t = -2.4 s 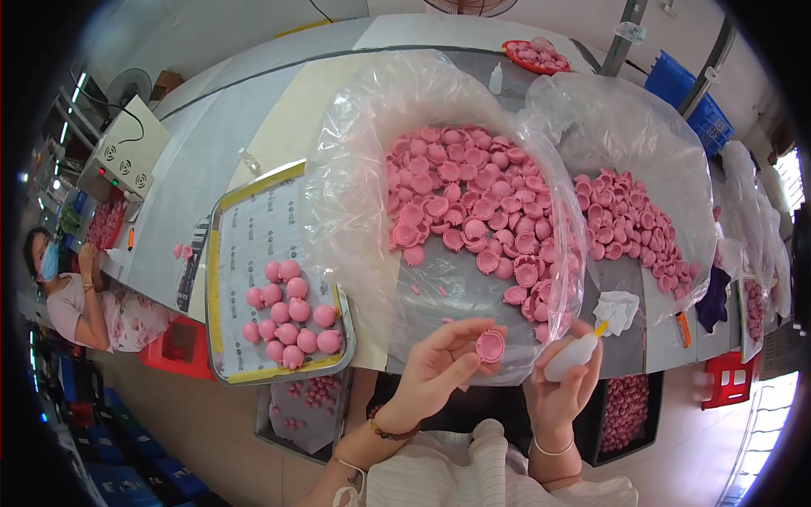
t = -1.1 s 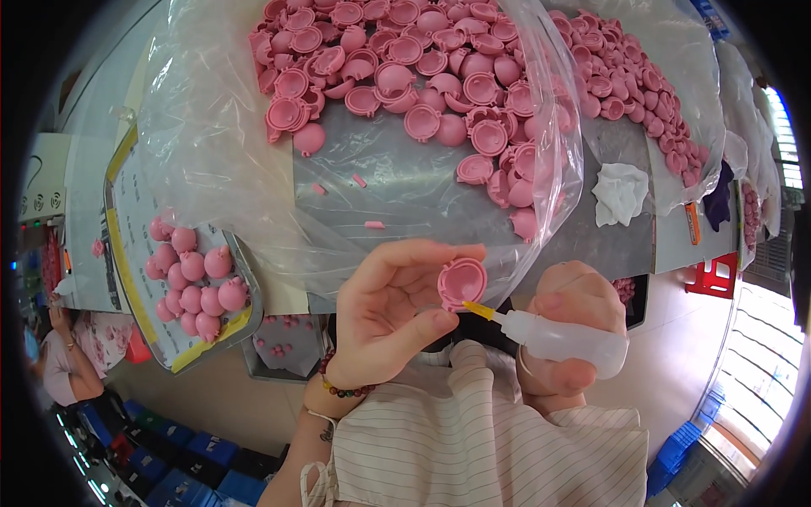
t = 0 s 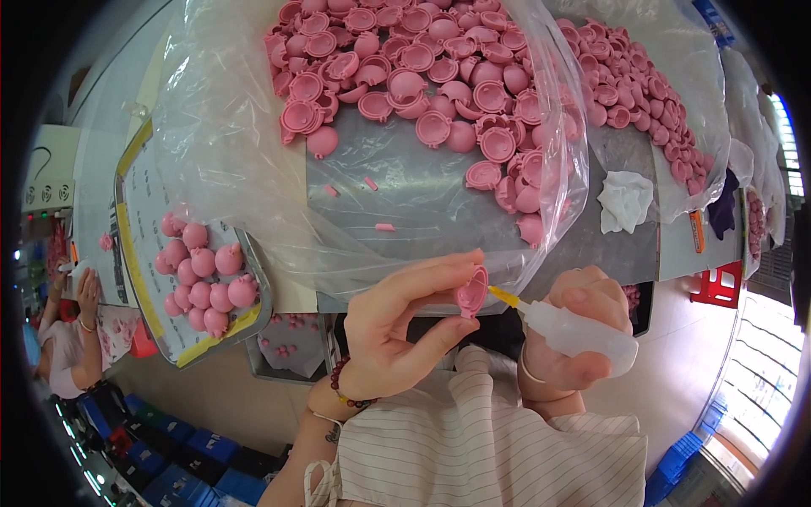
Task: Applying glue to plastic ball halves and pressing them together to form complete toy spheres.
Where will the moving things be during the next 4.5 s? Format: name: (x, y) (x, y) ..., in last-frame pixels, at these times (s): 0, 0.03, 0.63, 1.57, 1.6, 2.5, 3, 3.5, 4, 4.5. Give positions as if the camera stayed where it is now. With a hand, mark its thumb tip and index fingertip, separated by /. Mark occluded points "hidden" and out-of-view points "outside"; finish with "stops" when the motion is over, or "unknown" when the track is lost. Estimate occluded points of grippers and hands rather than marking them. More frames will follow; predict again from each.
translucent glue bottle with yellow nozzle: (578, 336) (576, 333) (646, 276) (687, 233) stops
pink plastic ball half: (473, 292) (471, 289) (440, 339) (432, 311) (432, 308) (462, 315) (480, 314) (467, 296) (442, 287) (436, 292)
pink plastic ball half: hidden hidden hidden hidden hidden (551, 313) (501, 311) (473, 311) (459, 292) (455, 299)
left hand: (466, 327)/(460, 272) (463, 326)/(457, 271) (405, 361)/(458, 284) (405, 345)/(421, 266) (409, 342)/(421, 264) (457, 355)/(448, 287) (473, 338)/(474, 287) (482, 349)/(468, 272) (466, 331)/(448, 263) (461, 338)/(438, 269)
right hand: (597, 396)/(561, 291) (596, 391)/(558, 289) (694, 234)/(709, 227) (637, 152)/(636, 129) (636, 152)/(635, 131) (546, 317)/(572, 272) (494, 339)/(511, 289) (509, 339)/(512, 332) outside/(507, 498) (431, 466)/(432, 447)

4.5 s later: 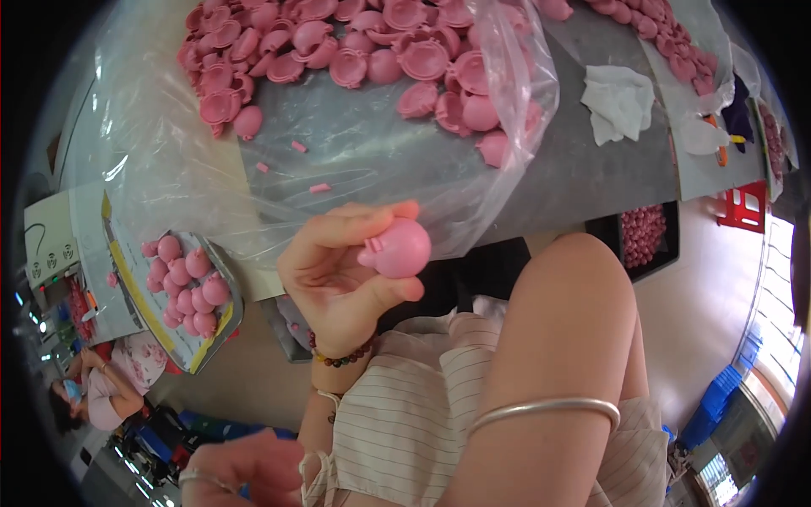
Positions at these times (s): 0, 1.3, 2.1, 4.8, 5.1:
pink plastic ball half: (384, 245) (182, 294) stops
pink plastic ball half: (404, 248) (179, 287) stops
left hand: (421, 296)/(372, 217) (232, 139)/(218, 111) (283, 138)/(263, 141) (291, 98)/(281, 105) (292, 100)/(281, 105)
right hand: (405, 452)/(397, 431) (689, 113)/(695, 108) (669, 145)/(669, 114) unknown

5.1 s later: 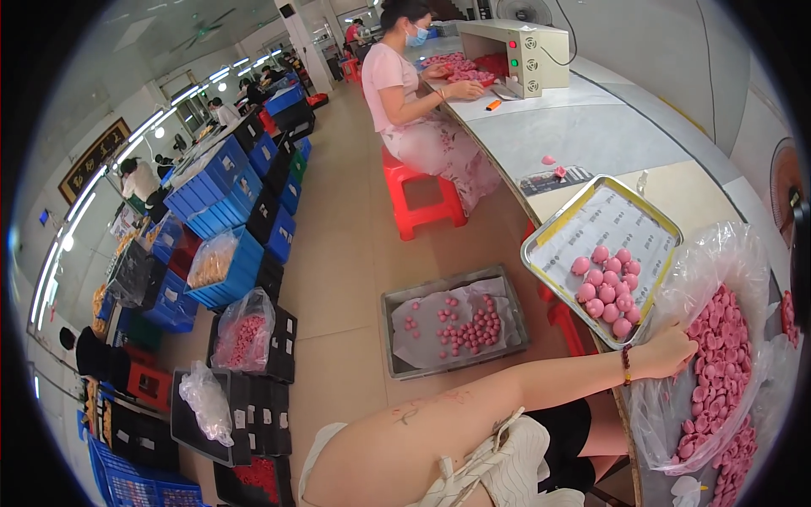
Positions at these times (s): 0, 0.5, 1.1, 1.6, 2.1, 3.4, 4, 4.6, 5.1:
pink plastic ball half: hidden hidden hidden (696, 403) (673, 442) hidden hidden (684, 447) (688, 436)
left hand: (681, 366)/(680, 360) (683, 366)/(682, 361) (695, 347)/(704, 339) (704, 389)/(701, 404) (681, 435)/(684, 443) unknown

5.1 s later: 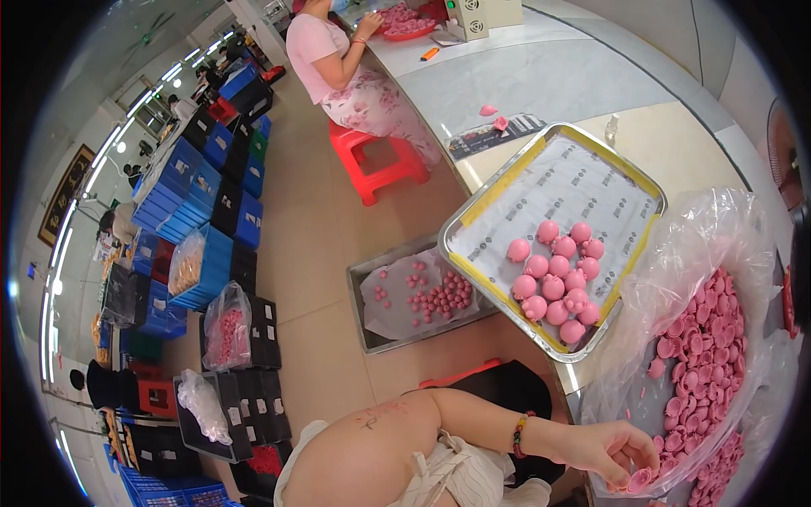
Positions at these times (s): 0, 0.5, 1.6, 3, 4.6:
right hand: outside outside outside/(675, 501) outside/(671, 499) (635, 493)/outside

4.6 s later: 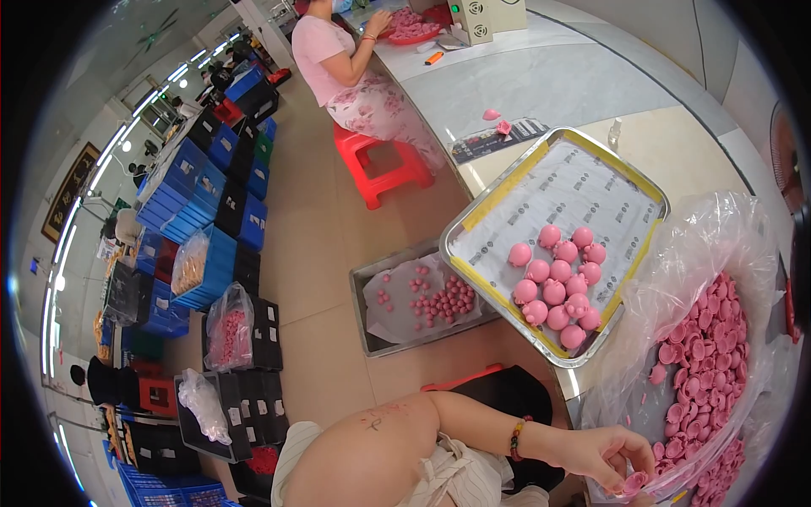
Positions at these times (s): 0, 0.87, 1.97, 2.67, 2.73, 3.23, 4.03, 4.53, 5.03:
pink plastic ball half: (635, 483) (634, 482) (638, 476) (628, 443) (630, 441) (627, 458) stops
left hand: (617, 492)/(646, 474) (612, 492)/(646, 471) (620, 489)/(651, 468) (616, 453)/(641, 432) (615, 454)/(640, 433) (615, 463)/(638, 438) unknown
right hand: (635, 500)/outside (635, 499)/outside outside/(668, 494) outside/(653, 504) outside/(656, 495) outside/(636, 486) stops

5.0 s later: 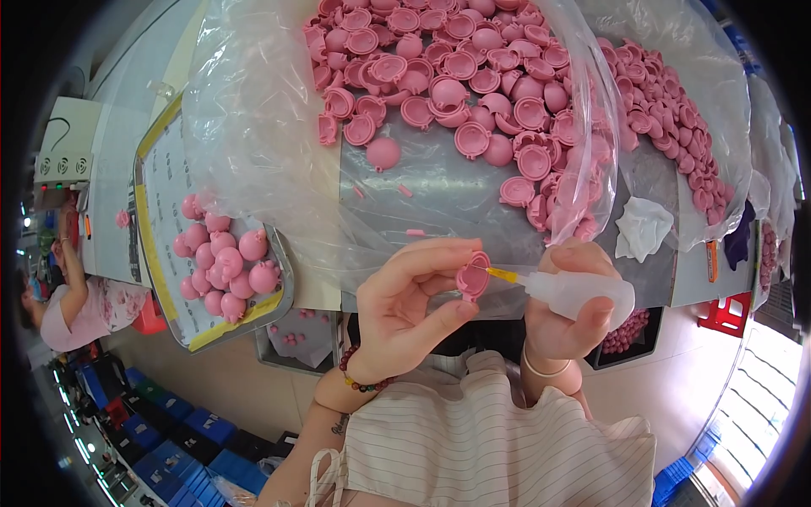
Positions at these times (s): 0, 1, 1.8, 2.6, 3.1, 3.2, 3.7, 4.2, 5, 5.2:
translucent glue bottle with yellow nozzle: (578, 294) (709, 259) (709, 259) (709, 259) (709, 259) (709, 259) (709, 259) (714, 258) (649, 260) (644, 259)
pink plastic ball half: (474, 276) (428, 280) (445, 280) (482, 304) (484, 304) (482, 304) (464, 296) (447, 308) (407, 336) (394, 346)
pink plastic ball half: hidden hidden (623, 257) (505, 300) (503, 300) (502, 302) (467, 311) (459, 318) (420, 337) (408, 348)
left hand: (470, 309)/(465, 251) (415, 305)/(416, 236) (431, 308)/(431, 242) (479, 329)/(480, 270) (480, 335)/(481, 279) (480, 334)/(481, 276) (466, 354)/(470, 272) (455, 356)/(457, 288) (405, 386)/(427, 290) (411, 390)/(406, 314)
right hand: (609, 314)/(554, 259) (714, 257)/(740, 272) (641, 248)/(637, 226) (496, 343)/(514, 264) (493, 336)/(510, 262) (491, 339)/(508, 262) (707, 308)/(728, 289) (706, 248)/(713, 245) (668, 268)/(649, 222) (661, 267)/(644, 224)

